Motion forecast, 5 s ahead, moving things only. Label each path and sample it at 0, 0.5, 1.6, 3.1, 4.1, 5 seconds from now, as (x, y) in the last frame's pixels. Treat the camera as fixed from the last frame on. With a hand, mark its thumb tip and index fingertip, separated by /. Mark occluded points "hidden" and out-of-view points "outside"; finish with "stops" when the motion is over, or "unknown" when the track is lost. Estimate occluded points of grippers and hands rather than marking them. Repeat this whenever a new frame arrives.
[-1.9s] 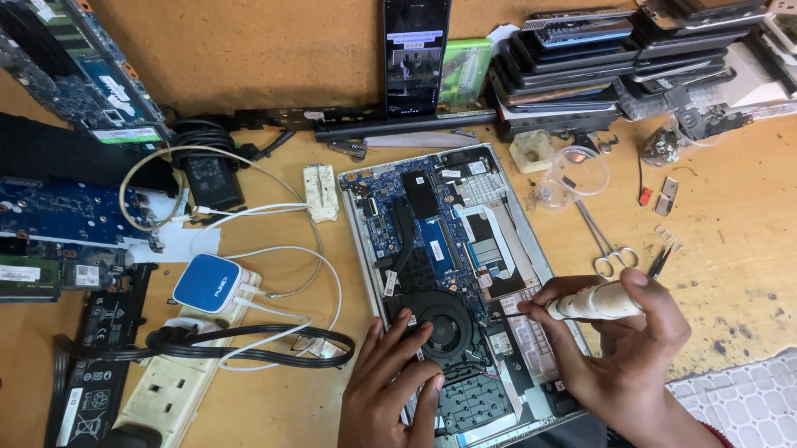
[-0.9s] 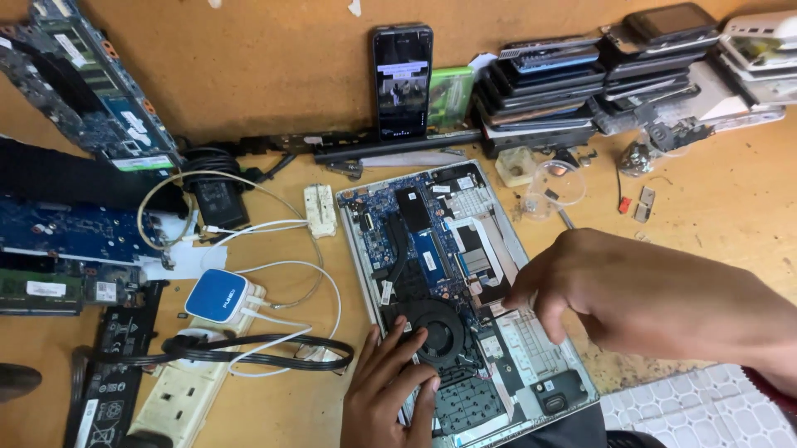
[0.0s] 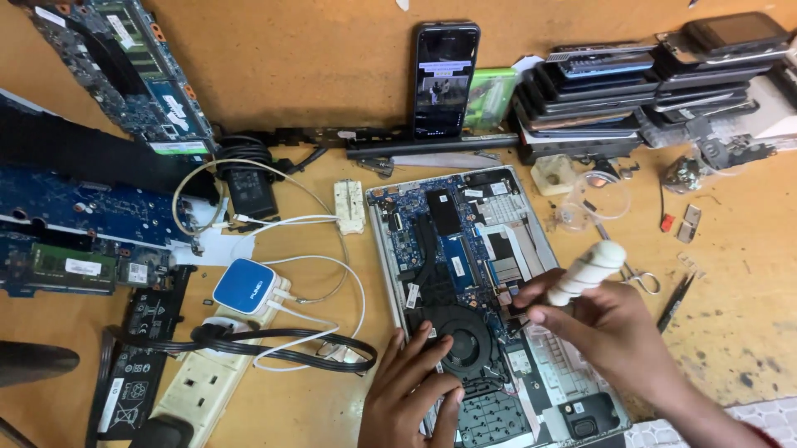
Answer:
screwdriver with white ridged handle: (573, 284) (578, 303) (578, 295) (573, 373) (616, 362) (609, 373)
right hand: (537, 321)/(525, 305) (535, 331)/(523, 320) (532, 333)/(530, 305) (516, 390)/(501, 387) (561, 381)/(723, 353) (561, 387)/(674, 371)

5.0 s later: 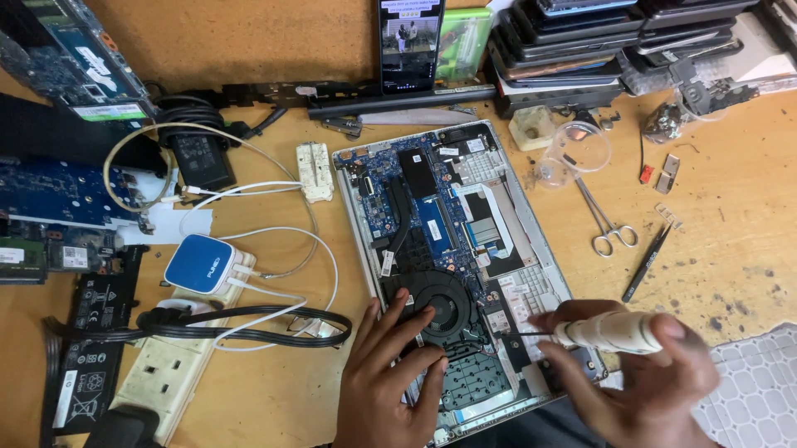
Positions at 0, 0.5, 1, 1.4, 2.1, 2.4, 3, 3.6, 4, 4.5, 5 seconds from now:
screwdriver with white ridged handle: (590, 332) (608, 353) (580, 340) (575, 323) (563, 318) (560, 299) (563, 291) (580, 309) (601, 294) (727, 228) (758, 71)
right hand: (540, 348)/(660, 328) (591, 369)/(595, 352) (641, 356)/(588, 387) (559, 337)/(576, 334) (500, 347)/(520, 332) (515, 330)/(495, 331) (517, 331)/(498, 326) (515, 339)/(510, 314) (533, 325)/(519, 322) (609, 247)/(612, 243) (655, 114)/(649, 118)

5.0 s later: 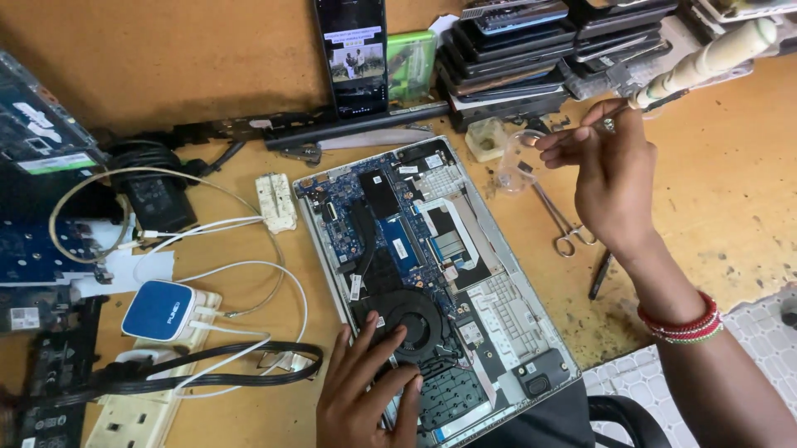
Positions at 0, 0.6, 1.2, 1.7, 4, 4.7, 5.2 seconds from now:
screwdriver with white ridged handle: (673, 81) (763, 128) (756, 128) (765, 127) hidden outside outside
left hand: (418, 376)/(423, 375) (469, 361)/(468, 355) (553, 171)/(554, 149) (530, 156)/(532, 154) outside outside/(377, 443) (383, 446)/(379, 442)
right hand: (590, 125)/(586, 129) (671, 128)/(663, 127) (662, 136)/(648, 131) (668, 136)/(660, 135) unknown

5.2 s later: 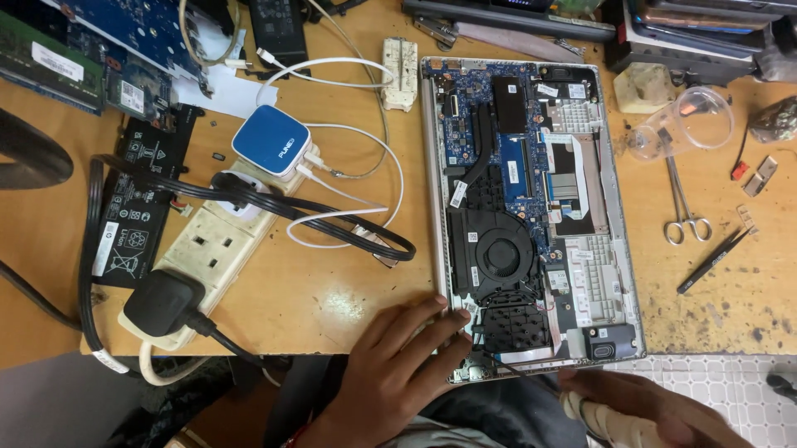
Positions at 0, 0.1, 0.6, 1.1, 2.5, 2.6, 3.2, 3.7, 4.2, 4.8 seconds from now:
screwdriver with white ridged handle: (592, 416) (591, 418) (557, 404) hidden hidden hidden (571, 388) (686, 420) (616, 361) outside
left hand: (469, 348)/(465, 342) (467, 352)/(464, 346) (469, 370)/(460, 355) (485, 382)/(474, 361) (469, 369)/(469, 332) (473, 369)/(476, 337) (586, 395)/(565, 393) (542, 356)/(545, 345) (543, 358)/(551, 351) (543, 365)/(546, 346)
right hand: (654, 407)/(580, 388) (620, 426)/(586, 382) outside/(545, 402) (540, 441)/(528, 391) (539, 388)/(509, 357) (551, 396)/(503, 365) (548, 365)/(565, 346) outside/(696, 417) (620, 410)/(657, 284) outside

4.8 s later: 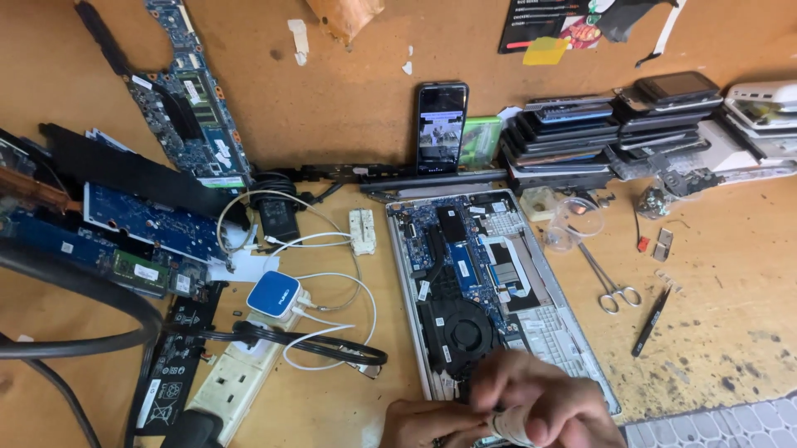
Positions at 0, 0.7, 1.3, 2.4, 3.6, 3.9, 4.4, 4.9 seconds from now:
screwdriver with white ridged handle: (506, 424) (508, 410) (497, 408) (553, 401) (567, 446) outside outside outside
left hand: (493, 429)/(494, 413) (484, 423)/(495, 410) (490, 414)/(469, 418) (476, 415)/(463, 407) (445, 416)/(451, 413) (489, 447)/(478, 432) (489, 440)/(478, 436) (491, 433)/(482, 427)
right hand: (566, 420)/(538, 434) (545, 433)/(522, 399) (469, 426)/(472, 401) (508, 406)/(540, 350) (586, 447)/(532, 422) outside outside (471, 442)/(526, 443)

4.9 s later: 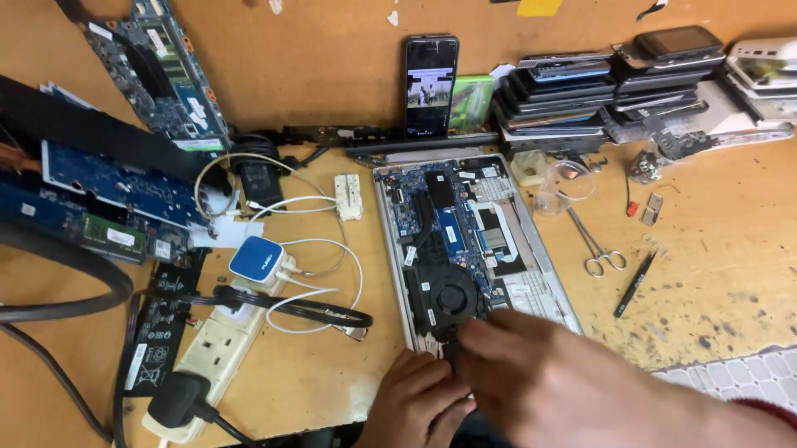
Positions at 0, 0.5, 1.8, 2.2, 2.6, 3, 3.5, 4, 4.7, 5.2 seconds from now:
screwdriver with white ridged handle: (509, 420) (497, 413) (487, 418) (512, 392) (514, 368) (543, 365) (534, 373) (481, 379) (475, 391) hidden
left hand: (474, 394)/(466, 388) (484, 403)/(476, 402) (480, 401)/(456, 402) (411, 404)/(427, 405) (427, 395)/(434, 405) (459, 400)/(460, 388) (401, 385)/(403, 404) (381, 384)/(396, 388) (404, 385)/(415, 384) (398, 388)/(412, 382)
right hand: (453, 401)/(507, 402) outside/(493, 395) (467, 419)/(464, 411) (463, 405)/(467, 386) (482, 391)/(470, 374) (490, 389)/(480, 377) (494, 378)/(581, 314) (450, 390)/(503, 359) (460, 411)/(455, 391) (486, 390)/(498, 409)

